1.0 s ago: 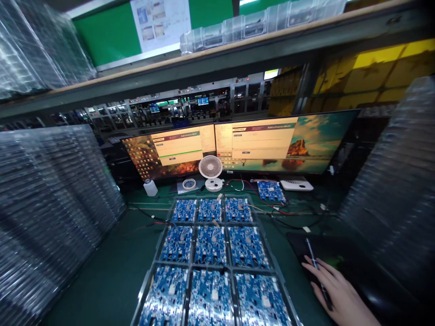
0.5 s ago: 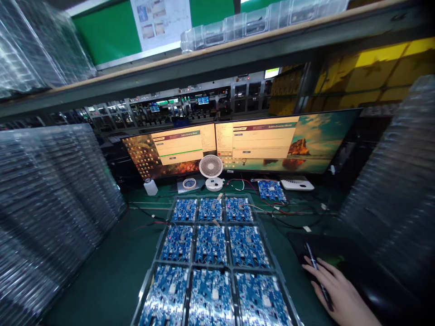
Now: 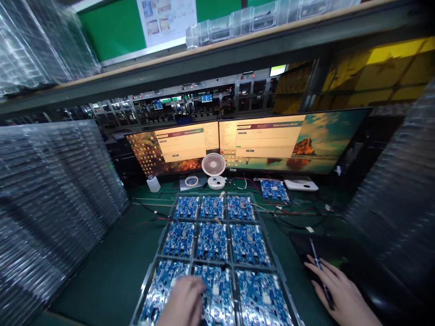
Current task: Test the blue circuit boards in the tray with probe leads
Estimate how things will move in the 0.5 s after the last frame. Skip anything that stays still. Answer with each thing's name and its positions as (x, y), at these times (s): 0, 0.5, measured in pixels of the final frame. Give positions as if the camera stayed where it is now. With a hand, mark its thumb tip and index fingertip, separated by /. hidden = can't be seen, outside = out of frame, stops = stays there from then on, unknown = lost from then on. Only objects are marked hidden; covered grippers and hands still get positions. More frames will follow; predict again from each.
left hand: (190, 283)/(198, 272) (178, 238)/(181, 235)

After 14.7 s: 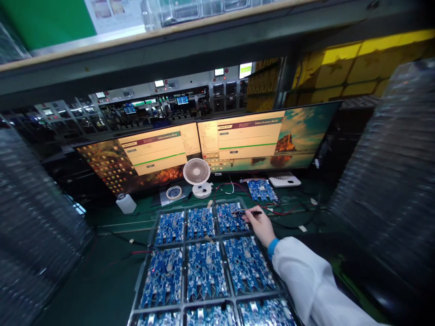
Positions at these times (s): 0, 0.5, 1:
black marker pen: (249, 213) (253, 212) (293, 290)
right hand: (245, 210)/(244, 208) (252, 208)/(250, 206) (298, 283)/(287, 281)

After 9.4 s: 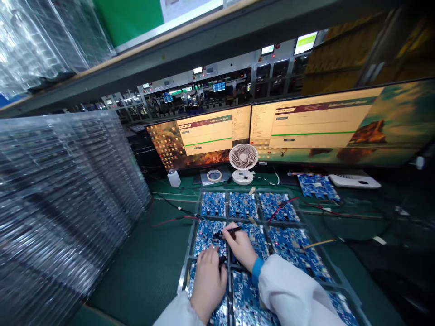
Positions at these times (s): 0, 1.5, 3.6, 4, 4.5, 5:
black marker pen: (228, 232) (240, 243) outside outside outside outside
red and black probe lead: (187, 216) (187, 216) (194, 218) (221, 220) stops
left hand: (218, 265)/(221, 253) (218, 256)/(218, 247) (219, 223)/(218, 228) (257, 242)/(253, 240) (251, 241)/(252, 241) (250, 241)/(251, 241)
right hand: (221, 229)/(221, 232) (234, 239)/(233, 245) outside outside outside outside/(366, 325)

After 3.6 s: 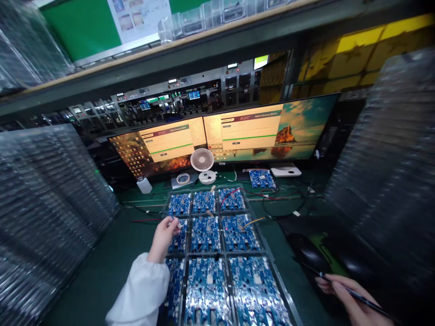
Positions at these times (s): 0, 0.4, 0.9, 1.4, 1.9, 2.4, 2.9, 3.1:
black marker pen: (338, 285) (335, 297) (334, 296) (285, 276) (274, 267) (268, 263) stops
tray of blue circuit boards: (206, 248) (206, 248) (206, 248) (206, 248) (200, 241) stops
red and black probe lead: (156, 218) (181, 216) (181, 216) (179, 216) (178, 211) (177, 209) (169, 209) (169, 208)
left hand: (178, 219)/(178, 223) (210, 230)/(207, 229) (207, 230)/(207, 230) (206, 230)/(206, 230) (203, 225)/(204, 225) (201, 223)/(203, 223) (188, 211)/(189, 207) (187, 209)/(189, 206)
right hand: (331, 280)/(323, 277) (312, 287)/(300, 276) (314, 287)/(302, 278) (279, 287)/(276, 275) (267, 276)/(267, 271) (263, 272)/(261, 267) stops

